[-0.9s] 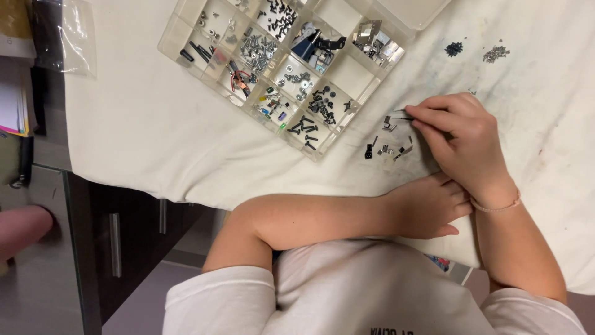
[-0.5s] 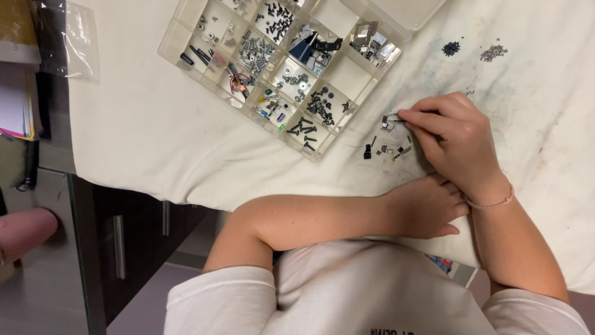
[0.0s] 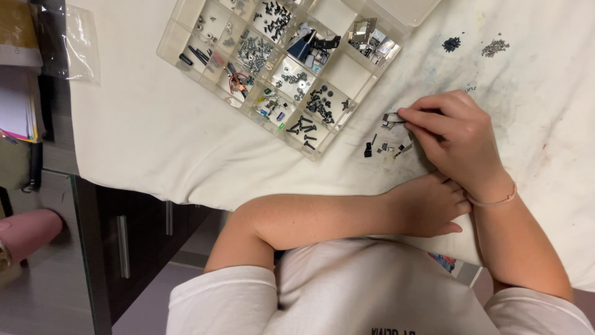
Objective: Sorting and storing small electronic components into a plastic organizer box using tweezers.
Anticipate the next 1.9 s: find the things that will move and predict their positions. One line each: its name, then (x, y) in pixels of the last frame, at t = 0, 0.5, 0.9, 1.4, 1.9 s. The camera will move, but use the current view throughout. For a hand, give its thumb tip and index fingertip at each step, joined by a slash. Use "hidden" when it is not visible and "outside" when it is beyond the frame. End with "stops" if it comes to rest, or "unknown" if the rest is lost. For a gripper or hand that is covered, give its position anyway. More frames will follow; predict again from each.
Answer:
metal tweezers: (398, 117) (398, 116) (401, 118) (400, 119) (413, 53)
small silver metal component: (386, 118) (386, 119) (384, 122) (388, 119) (393, 48)
right hand: (410, 117)/(401, 114) (413, 112)/(403, 115) (411, 118)/(402, 115) (415, 117)/(403, 119) (423, 56)/(414, 52)

